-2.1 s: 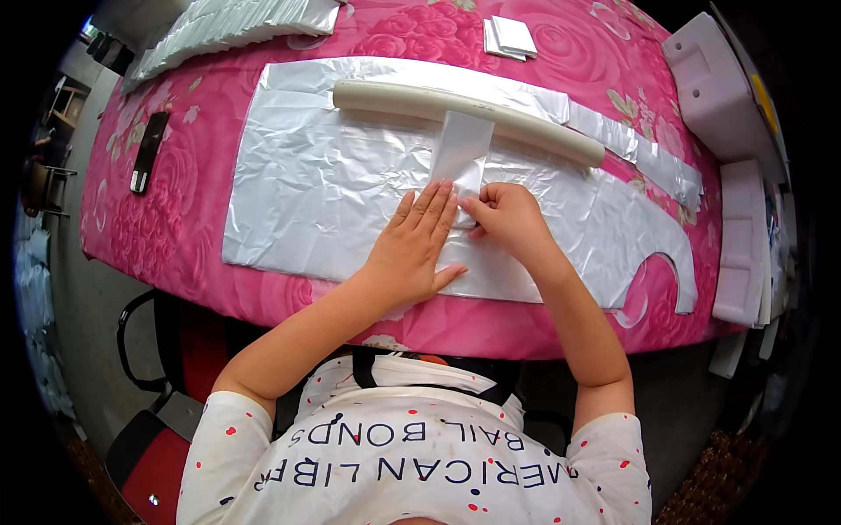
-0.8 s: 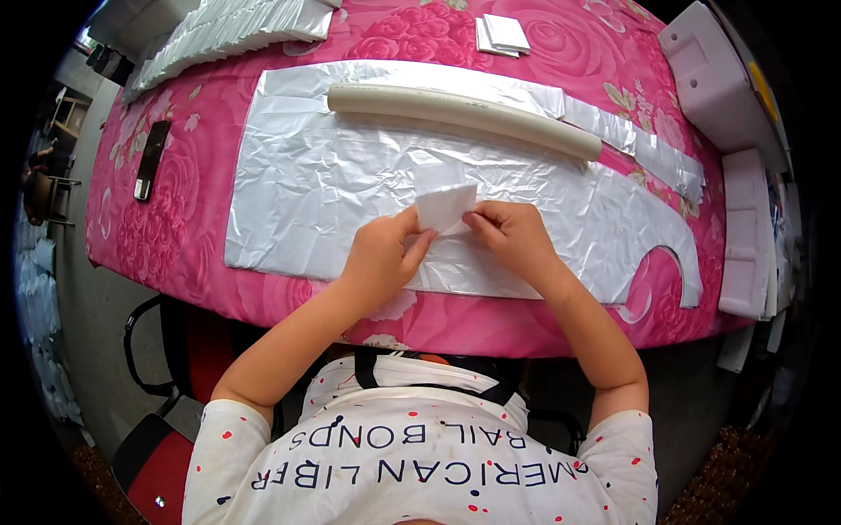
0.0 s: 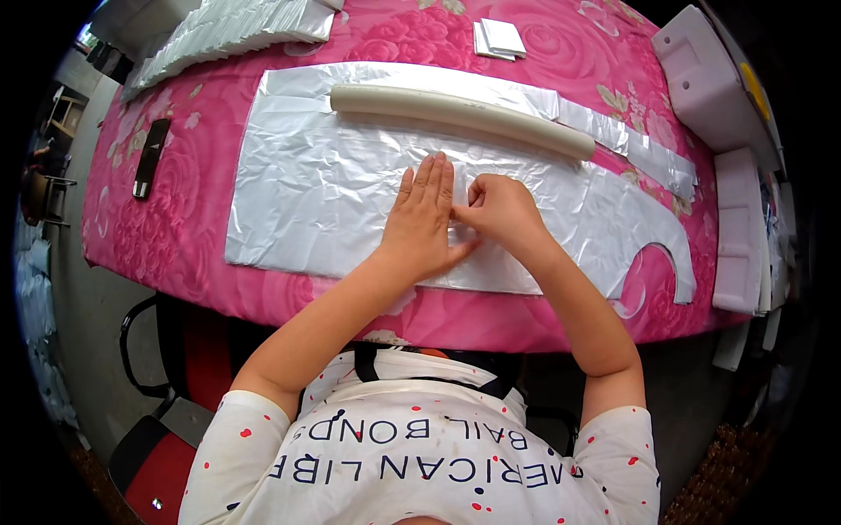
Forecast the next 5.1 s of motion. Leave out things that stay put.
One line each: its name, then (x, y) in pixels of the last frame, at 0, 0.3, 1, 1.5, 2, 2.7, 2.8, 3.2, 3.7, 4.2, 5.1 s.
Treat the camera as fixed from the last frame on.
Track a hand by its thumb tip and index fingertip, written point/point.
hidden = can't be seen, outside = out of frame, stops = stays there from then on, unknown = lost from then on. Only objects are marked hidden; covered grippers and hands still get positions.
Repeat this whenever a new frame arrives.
off-white plastic pipe: (465, 112) (465, 112) (465, 112) (465, 112) (465, 112) (524, 199) (531, 208) (532, 218) (534, 219) (534, 219) (522, 232)
folded white plastic apron: (447, 203) (430, 249) (376, 326) (576, 29) (514, 42) stops
thin white plastic apron: (388, 186) (388, 186) (388, 186) (388, 186) (388, 186) (388, 186) (388, 186) (530, 196) (485, 194) (475, 195) (441, 178)
left hand: (476, 239)/(446, 163) (463, 301)/(458, 213) (358, 311)/(390, 305) (386, 327)/(413, 308) (391, 340)/(412, 304) (524, 275)/(536, 216) (530, 290)/(537, 231) (528, 297)/(542, 244) (512, 240)/(516, 243) (492, 222)/(487, 234) (500, 229)/(512, 186)
right hand: (458, 210)/(475, 208) (501, 238)/(513, 224) (402, 305)/(396, 297) (602, 42)/(604, 46) (502, 88)/(510, 66) (610, 234)/(619, 208) (649, 237)/(659, 220) (671, 247)/(675, 249) (518, 300)/(531, 270) (557, 257)/(561, 252) (493, 345)/(513, 336)

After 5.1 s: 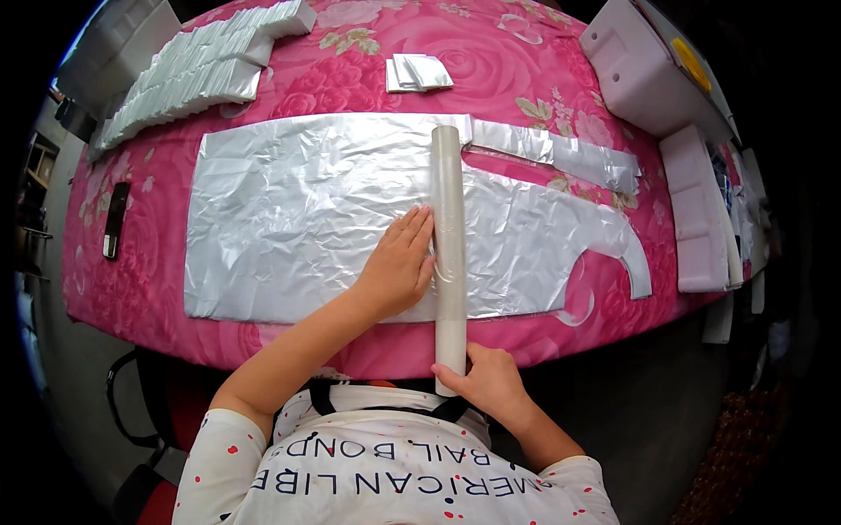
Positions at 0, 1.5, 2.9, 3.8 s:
off-white plastic pipe: (451, 259) (443, 252) (260, 243) (226, 237)
thin white plastic apron: (374, 217) (341, 202) (285, 198) (270, 182)
left hand: (426, 259)/(432, 217) (425, 262)/(426, 219) (177, 287)/(194, 277) (211, 361)/(252, 331)
right hand: (434, 370)/(458, 359) (220, 232)/(218, 215) (226, 303)/(213, 275) (182, 219)/(203, 187)

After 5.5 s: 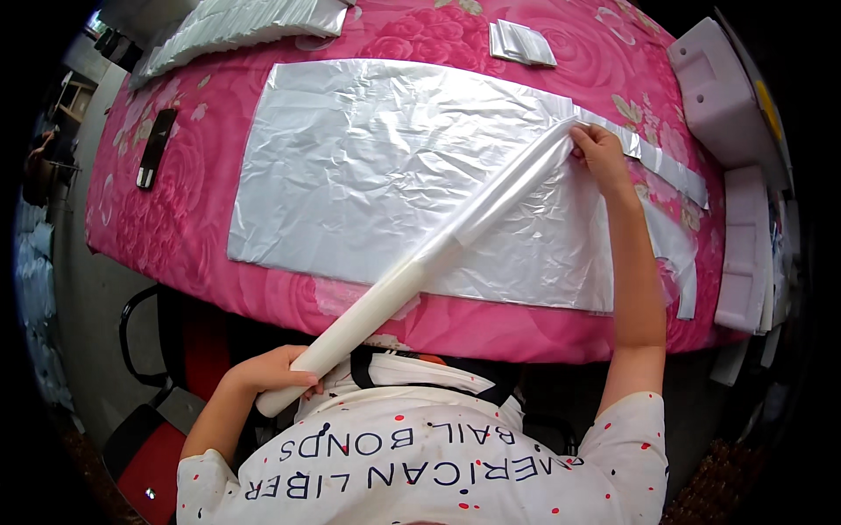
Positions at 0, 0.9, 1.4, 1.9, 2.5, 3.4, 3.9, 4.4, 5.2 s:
off-white plastic pipe: (405, 280) (452, 240) (463, 240) (504, 253) (480, 114) (479, 124) stops
thin white plastic apron: (499, 194) (470, 203) (466, 193) (457, 199) (450, 214) (452, 236) (459, 186) (461, 181) (450, 248)
left hand: (318, 381)/(329, 370) (432, 341)/(450, 278) (445, 352)/(459, 287) (437, 354)/(465, 299) (425, 351)/(451, 316) (428, 342)/(443, 231) (460, 266)/(455, 202) (443, 242)/(451, 195) (412, 292)/(443, 265)
right hand: (572, 126)/(567, 131) (510, 122)/(510, 128) (487, 263)/(485, 227) (535, 276)/(532, 240) (498, 128)/(494, 98) (472, 256)/(462, 238) (468, 209)/(472, 226) (470, 233)/(455, 193) (477, 273)/(456, 263)

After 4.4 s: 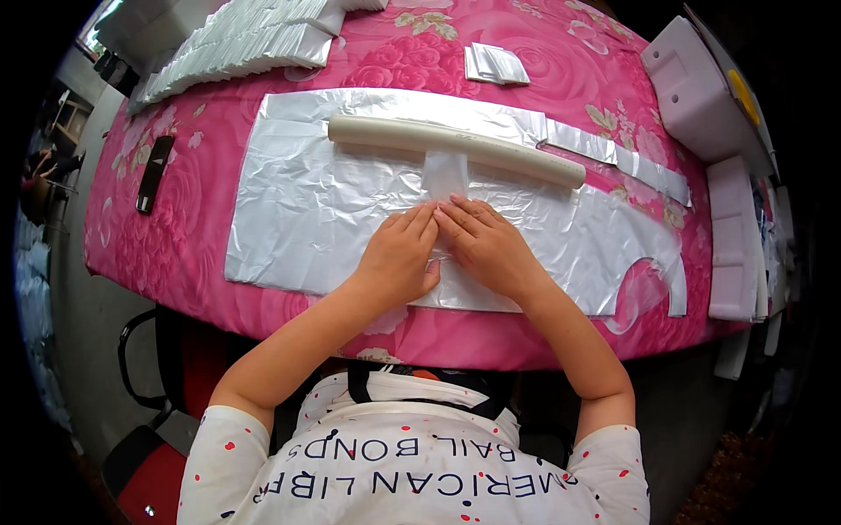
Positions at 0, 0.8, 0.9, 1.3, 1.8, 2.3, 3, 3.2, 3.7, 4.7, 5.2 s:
thin white plastic apron: (445, 199) (437, 263) (438, 260) (429, 233) (435, 230) (437, 231) (429, 243) (427, 230) (323, 346) (517, 71) (526, 68)
left hand: (431, 258)/(436, 213) (403, 307)/(430, 279) (407, 298)/(426, 266) (416, 248)/(393, 209) (455, 265)/(439, 210) (465, 268)/(434, 201) (438, 283)/(413, 213) (344, 333)/(357, 325) (329, 366)/(329, 366) (347, 332)/(344, 306) (371, 328)/(374, 298)
right hand: (456, 248)/(439, 211) (464, 286)/(443, 276) (468, 279)/(451, 271) (448, 235)/(460, 253) (450, 235)/(463, 256) (449, 236)/(460, 253) (449, 249)/(458, 224) (389, 237)/(397, 191) (321, 353)/(307, 330) (528, 75)/(535, 77) (546, 197)/(548, 173)

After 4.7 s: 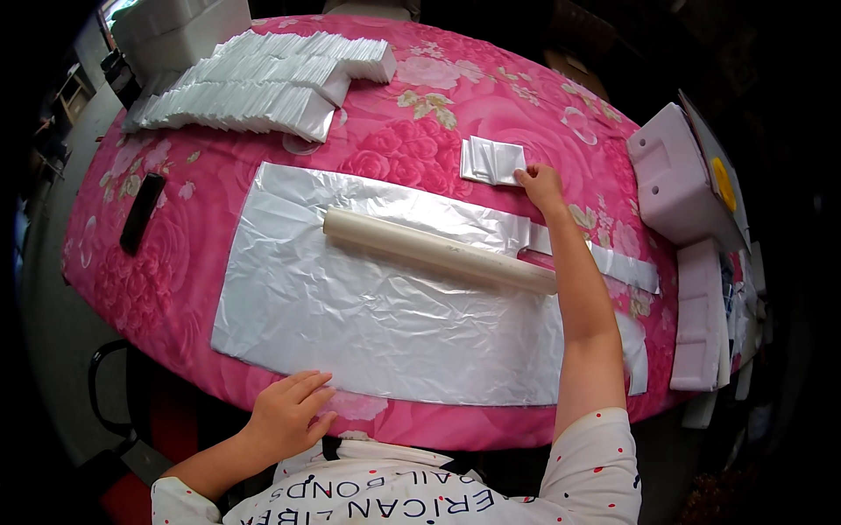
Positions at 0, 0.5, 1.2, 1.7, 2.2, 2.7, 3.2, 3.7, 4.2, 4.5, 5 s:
off-white plastic pipe: (447, 253) (451, 261) (469, 326) (477, 337) (486, 341) (484, 346) (481, 347) stops
thin white plastic apron: (401, 291) (401, 291) (401, 291) (422, 291) (448, 304) (387, 294) (395, 298) (403, 295) (398, 291) (400, 289) (388, 285)
left hand: (331, 415)/(329, 393) (352, 412)/(358, 388) (470, 386)/(480, 346) (472, 400)/(487, 367) (491, 401)/(502, 356) (296, 290)/(298, 290) (433, 333)/(449, 301) (458, 346)/(467, 306) stops
right hand: (518, 168)/(524, 170) (522, 300)/(526, 276) (538, 340)/(555, 309) (627, 337)/(631, 330) (544, 368)/(552, 362) (465, 432)/(488, 411) (451, 439)/(470, 439) (474, 359)/(483, 361) (579, 214)/(565, 205) (662, 252)/(655, 240) (272, 256)/(271, 234)

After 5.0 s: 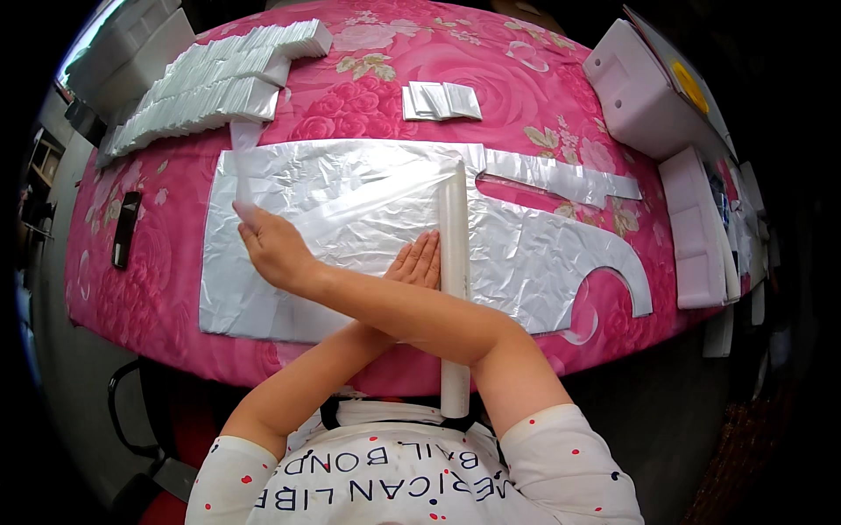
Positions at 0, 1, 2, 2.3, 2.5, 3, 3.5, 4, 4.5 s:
off-white plastic pipe: (455, 285) (452, 285) (231, 261) (242, 276) (253, 270) (312, 269) (329, 337) (326, 353) (323, 406)
thin white plastic apron: (355, 234) (369, 251) (235, 228) (238, 228) (250, 232) (317, 229) (349, 292) (345, 309) (480, 225)
left hand: (434, 285)/(438, 242) (394, 156)/(423, 176) (247, 365)/(207, 333) (250, 384)/(252, 345) (241, 401)/(295, 366) (306, 378)/(320, 361) (299, 396)/(323, 400) (302, 404)/(328, 408) (282, 446)/(288, 426)
right hand: (240, 226)/(239, 208) (457, 326)/(447, 280) (210, 280)/(195, 246) (210, 257)/(241, 211) (213, 233)/(230, 195) (281, 251)/(294, 223) (428, 174)/(429, 170) (383, 225)/(385, 231) (545, 164)/(542, 169)

